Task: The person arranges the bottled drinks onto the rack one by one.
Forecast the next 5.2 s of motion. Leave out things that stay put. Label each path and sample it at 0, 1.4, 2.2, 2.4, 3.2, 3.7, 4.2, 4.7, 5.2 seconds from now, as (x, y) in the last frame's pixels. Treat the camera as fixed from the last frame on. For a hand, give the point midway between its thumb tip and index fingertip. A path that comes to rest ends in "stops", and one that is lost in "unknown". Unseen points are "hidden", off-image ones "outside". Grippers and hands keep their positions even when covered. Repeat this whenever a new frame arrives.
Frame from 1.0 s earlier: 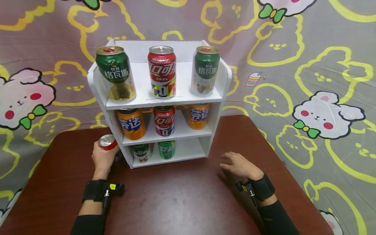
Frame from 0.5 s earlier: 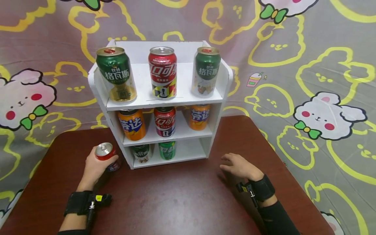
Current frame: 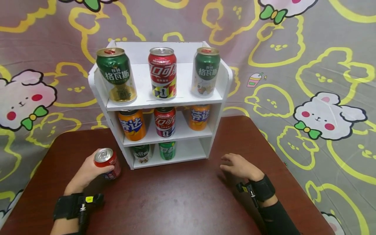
red Coca-Cola can: (107, 163) (142, 175) (169, 171) (176, 169) (193, 157) (196, 152) (197, 149) (198, 147) (198, 146)
left hand: (111, 159) (146, 174) (176, 170) (182, 169) (198, 156) (200, 149) (201, 146) (201, 143) (200, 143)

